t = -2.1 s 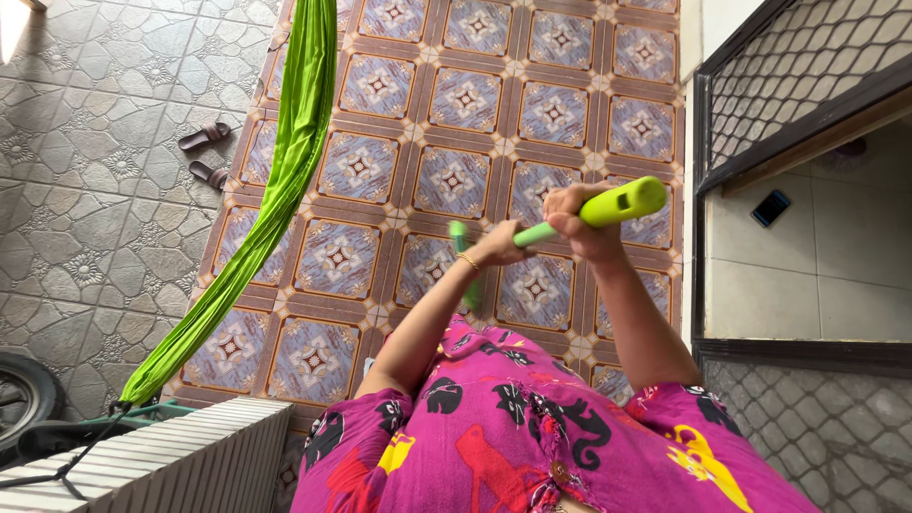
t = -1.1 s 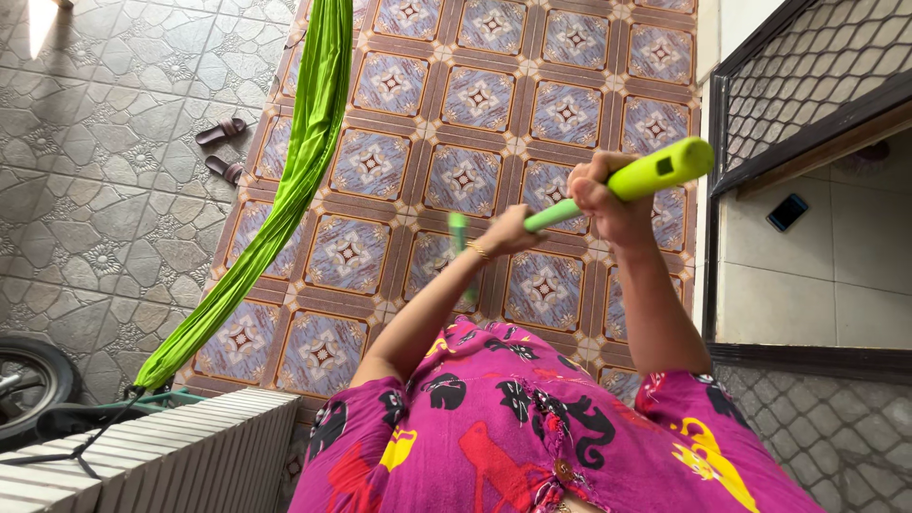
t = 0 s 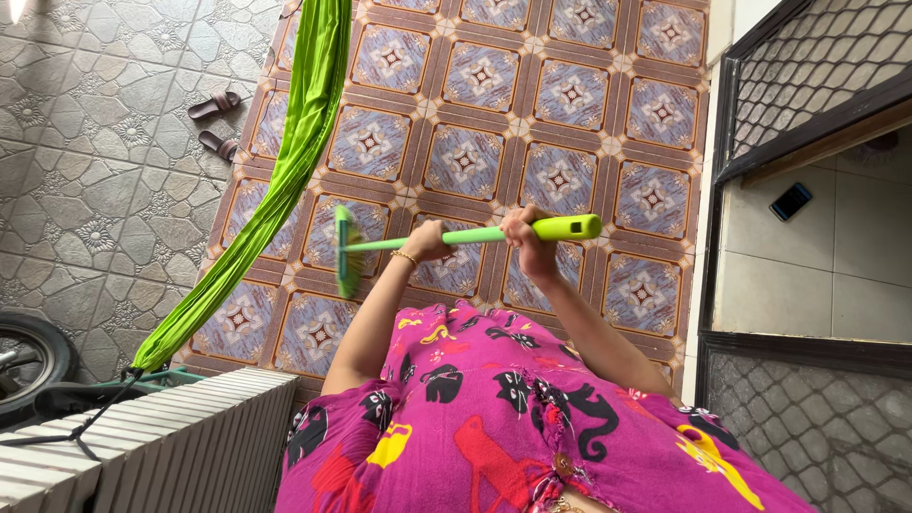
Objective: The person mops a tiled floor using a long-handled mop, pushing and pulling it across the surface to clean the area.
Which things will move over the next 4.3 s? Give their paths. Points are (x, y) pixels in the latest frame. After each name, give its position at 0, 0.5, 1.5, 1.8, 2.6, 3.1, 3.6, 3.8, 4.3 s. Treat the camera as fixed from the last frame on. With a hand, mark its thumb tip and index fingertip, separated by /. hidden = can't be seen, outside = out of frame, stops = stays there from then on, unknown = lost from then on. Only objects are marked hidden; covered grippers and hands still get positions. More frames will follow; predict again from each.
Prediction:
green long-handled mop: (453, 238) (522, 203) (457, 232) (453, 228) (536, 233) (457, 238) (479, 220) (528, 211) (529, 226)
left hand: (454, 247)/(449, 245) (533, 215)/(520, 209) (462, 242)/(453, 239) (457, 235)/(442, 226) (546, 248)/(542, 234) (458, 251)/(451, 247) (485, 230)/(475, 224) (539, 227)/(526, 218) (539, 242)/(533, 230)
right hand: (515, 223)/(527, 235) (604, 153)/(617, 178) (523, 215)/(532, 226) (525, 213)/(524, 222) (530, 208)/(552, 219) (510, 225)/(522, 239) (561, 195)/(561, 210) (577, 170)/(595, 190) (551, 205)/(568, 215)

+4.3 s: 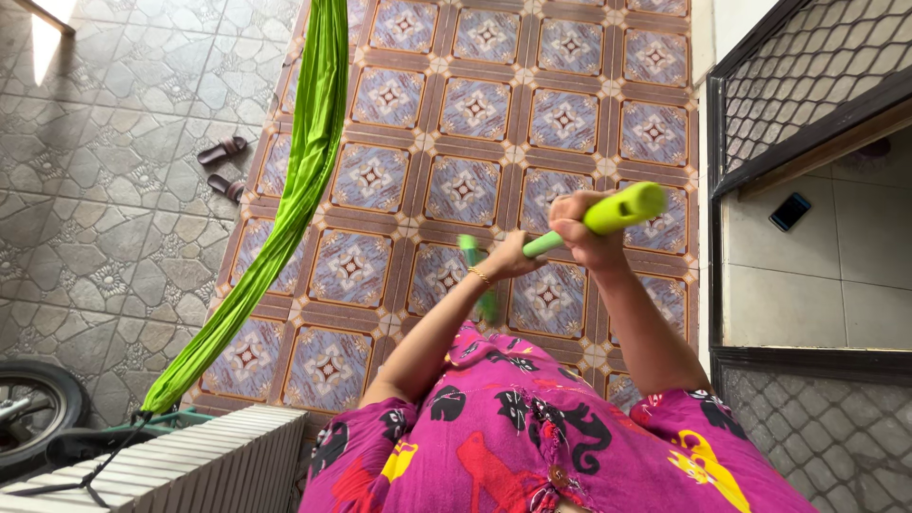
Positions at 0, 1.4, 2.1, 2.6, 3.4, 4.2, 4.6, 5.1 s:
green long-handled mop: (533, 248) (558, 243) (480, 253) (514, 244) (574, 239) (499, 241) (618, 220) (600, 246)
left hand: (545, 263)/(537, 252) (579, 251)/(578, 232) (484, 261)/(476, 257) (516, 256)/(510, 245) (580, 258)/(572, 249) (501, 255)/(491, 240) (628, 235)/(617, 217) (605, 255)/(593, 250)
right hand: (553, 226)/(571, 236) (542, 220)/(559, 228) (544, 237)/(555, 249) (611, 225)/(610, 240) (615, 227)/(632, 242) (585, 220)/(588, 233) (643, 195)/(648, 204) (657, 237)/(672, 252)

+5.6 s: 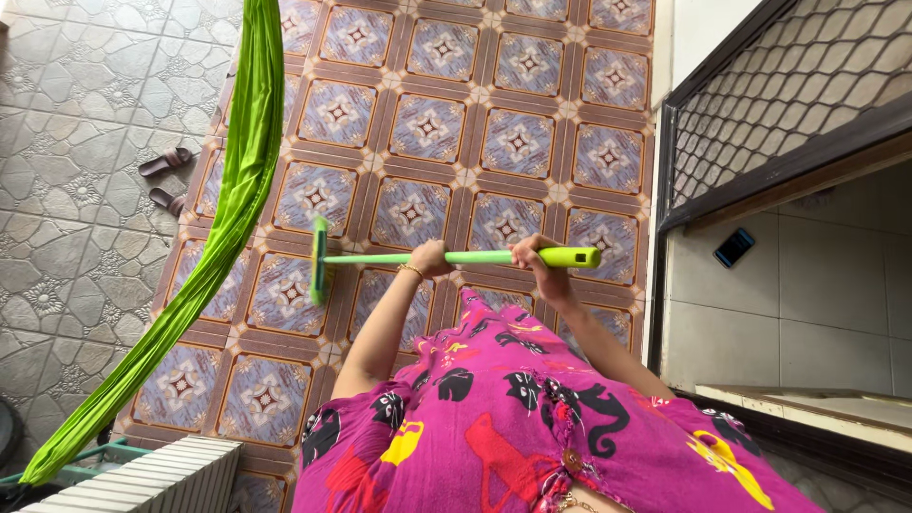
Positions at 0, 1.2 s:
green long-handled mop: (455, 258) (540, 222)
left hand: (458, 268)/(450, 263) (543, 242)/(535, 231)
right hand: (527, 251)/(527, 262) (617, 193)/(632, 208)

